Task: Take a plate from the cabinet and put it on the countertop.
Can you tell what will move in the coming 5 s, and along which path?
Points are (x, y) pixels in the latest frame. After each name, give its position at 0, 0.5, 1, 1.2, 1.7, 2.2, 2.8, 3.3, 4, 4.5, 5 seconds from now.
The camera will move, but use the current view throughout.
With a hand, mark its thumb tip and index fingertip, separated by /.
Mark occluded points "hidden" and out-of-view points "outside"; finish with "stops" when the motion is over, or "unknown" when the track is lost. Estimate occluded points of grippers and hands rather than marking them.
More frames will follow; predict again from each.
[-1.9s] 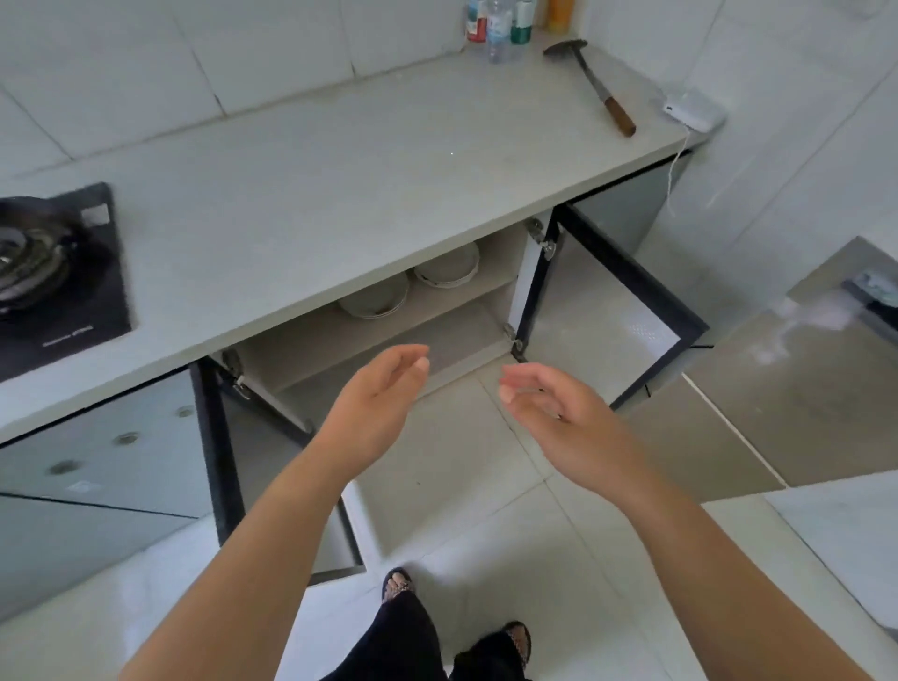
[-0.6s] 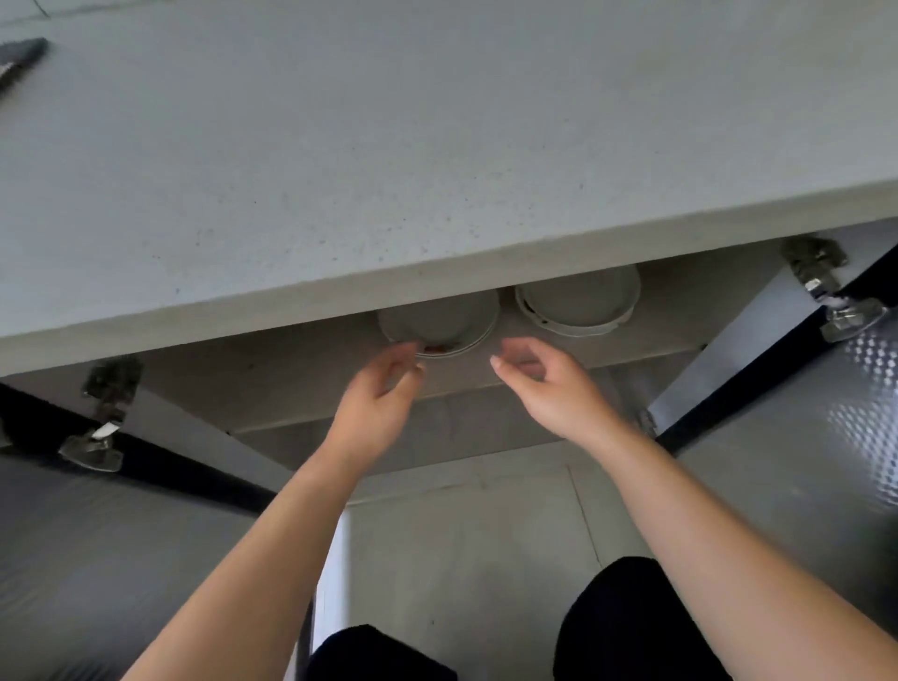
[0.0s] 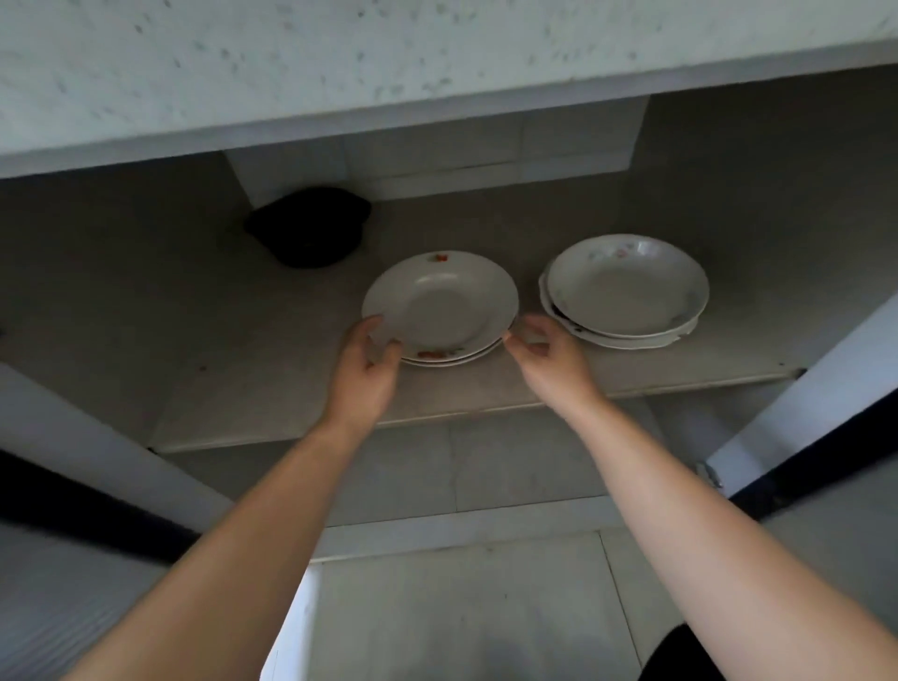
stacked white plates with orange fruit print: (441, 306) (440, 309) (439, 312) (438, 319) (436, 351) (438, 353) (436, 359) (433, 424) hidden hidden hidden
left hand: (400, 343)/(385, 322) (393, 338)/(384, 314) (395, 353)/(386, 320) (396, 360)/(389, 327) (393, 387)/(381, 350) (391, 379)/(384, 334) (390, 383)/(385, 337) (372, 467)/(354, 387) unknown
right hand: (501, 333)/(512, 322) (488, 315)/(504, 297) (491, 331)/(498, 304) (491, 341)/(498, 313) (493, 361)/(507, 333) (495, 356)/(505, 320) (495, 368)/(495, 326) (511, 437)/(516, 366) unknown

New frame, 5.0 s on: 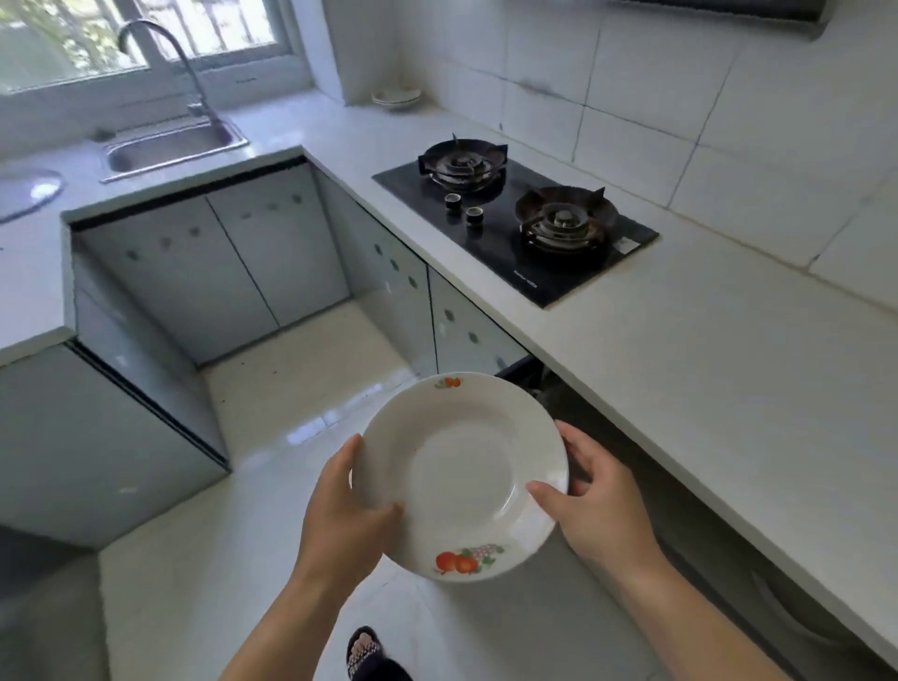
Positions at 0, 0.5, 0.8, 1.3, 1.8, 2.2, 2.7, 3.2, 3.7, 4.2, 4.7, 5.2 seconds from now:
stacked white plates with orange fruit print: (459, 476) (287, 417) (210, 400) (207, 301) (210, 209) (231, 160) (303, 131) (351, 121) (378, 112) (396, 116) (403, 128) (405, 133)
left hand: (399, 507)/(364, 430) (152, 444)/(116, 386) (33, 411)/(2, 358) (74, 267)/(44, 226) (113, 151)/(93, 116) (144, 100)/(129, 70) (233, 74)/(227, 49) (292, 64)/(296, 48) (324, 54)/(335, 43) (352, 64)/(361, 53) (367, 77)/(372, 67) (370, 80)/(375, 72)
right hand: (526, 490)/(547, 419) (269, 398)/(287, 343) (171, 371)/(182, 325) (176, 254)/(194, 224) (189, 155)/(200, 134) (203, 111)/(207, 89) (274, 83)/(279, 61) (325, 71)/(327, 49) (356, 64)/(359, 46) (380, 71)/(384, 55) (394, 86)/(401, 73) (397, 92)/(408, 86)

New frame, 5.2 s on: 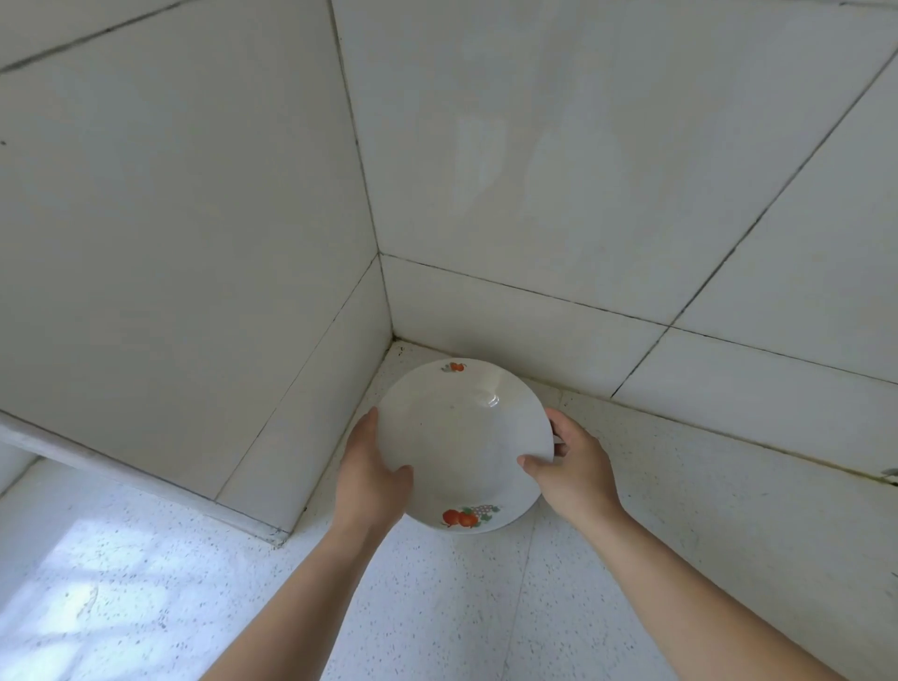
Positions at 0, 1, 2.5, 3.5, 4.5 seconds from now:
stacked white plates with orange fruit print: (463, 445) (462, 443) (459, 390) (459, 390) hidden
left hand: (406, 463)/(387, 402) (405, 463)/(381, 399) outside/(574, 612) unknown
right hand: (524, 460)/(530, 410) (521, 453)/(539, 407) outside/(739, 677) unknown

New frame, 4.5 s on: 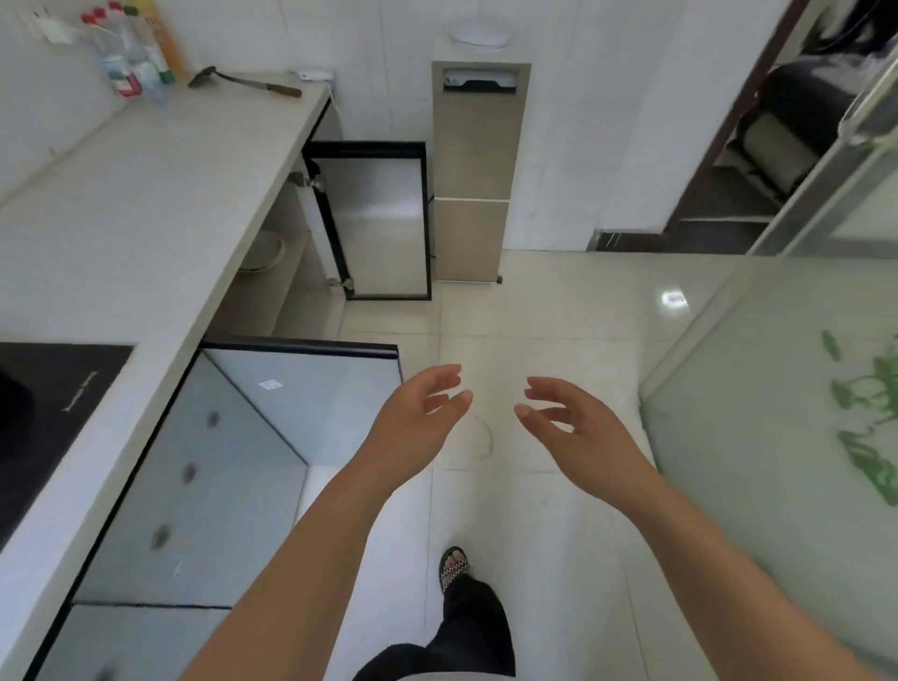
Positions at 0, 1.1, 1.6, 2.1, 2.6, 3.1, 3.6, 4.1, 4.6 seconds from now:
left hand: (468, 385)/(464, 357) (437, 138)/(426, 137) (356, 115)/(345, 118) (322, 144)/(308, 151) (312, 220)/(299, 222) (289, 258)/(275, 259) (272, 257)/(265, 267) (264, 258)/(251, 265) (273, 266)/(255, 265)
right hand: (516, 402)/(524, 374) (462, 122)/(454, 123) (379, 91)/(368, 87) (341, 124)/(326, 125) (321, 204)/(310, 202) (296, 237)/(289, 233) (274, 233)/(270, 234) (276, 236)/(268, 233) (282, 239)/(274, 236)

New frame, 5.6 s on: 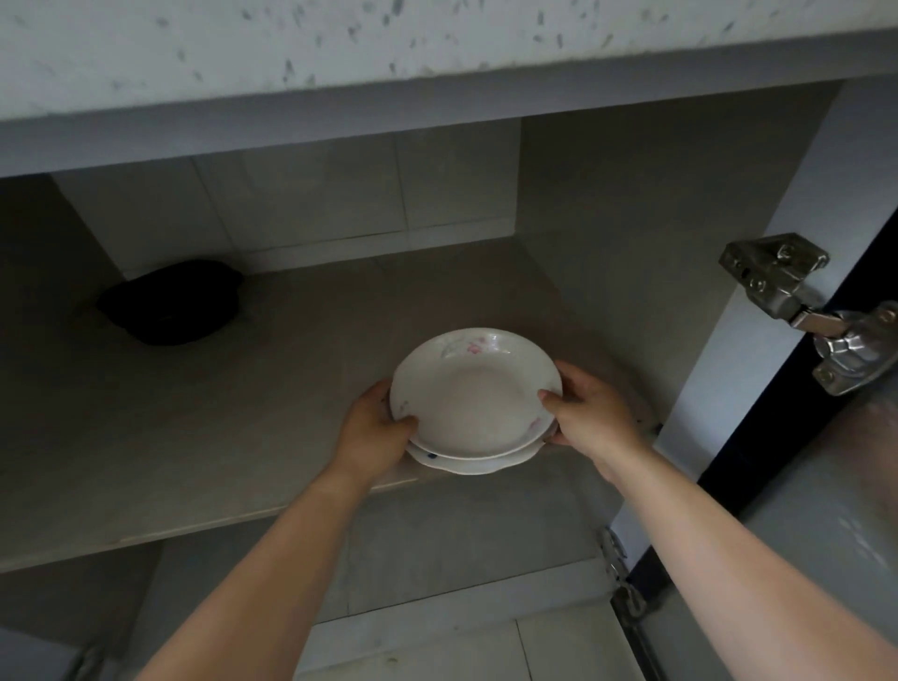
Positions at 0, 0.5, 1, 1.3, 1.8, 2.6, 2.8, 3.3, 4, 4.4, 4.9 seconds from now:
stacked white plates with pink flower print: (476, 396) (466, 445) (386, 555) outside hidden hidden hidden hidden hidden hidden hidden
left hand: (409, 424)/(416, 392) (392, 475)/(399, 428) (285, 615)/(291, 516) outside unknown
right hand: (538, 392)/(533, 361) (543, 440)/(538, 390) (522, 553)/(512, 469) outside/(436, 536) unknown

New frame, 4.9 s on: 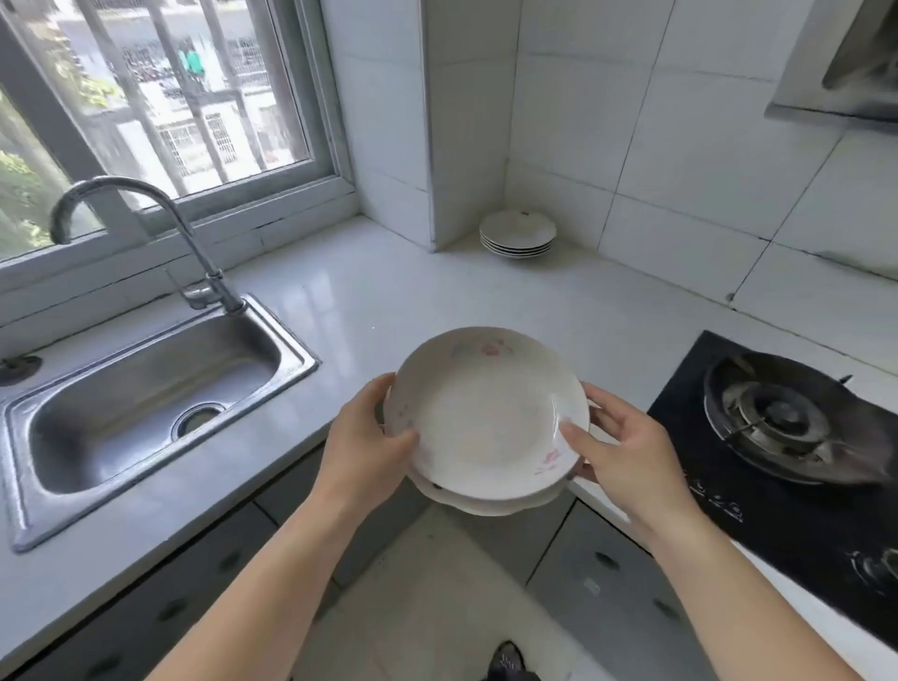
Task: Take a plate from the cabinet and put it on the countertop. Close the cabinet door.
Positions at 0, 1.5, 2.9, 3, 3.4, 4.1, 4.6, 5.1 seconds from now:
stacked white plates with pink flower print: (487, 416) (518, 208) (522, 227) (521, 227) (522, 230) (520, 219) stops
left hand: (411, 428)/(419, 374) (484, 196)/(488, 182) (494, 215)/(498, 205) (494, 216)/(498, 206) (492, 217)/(499, 210) (504, 213)/(497, 199) (521, 191)/(519, 178) (575, 265)/(568, 248)
right hand: (561, 424)/(568, 378) (550, 205)/(554, 183) (550, 224)/(550, 212) (550, 224)/(550, 212) (550, 226)/(552, 218) (541, 214)/(555, 209) (557, 204)/(572, 200) (621, 284)/(635, 275)

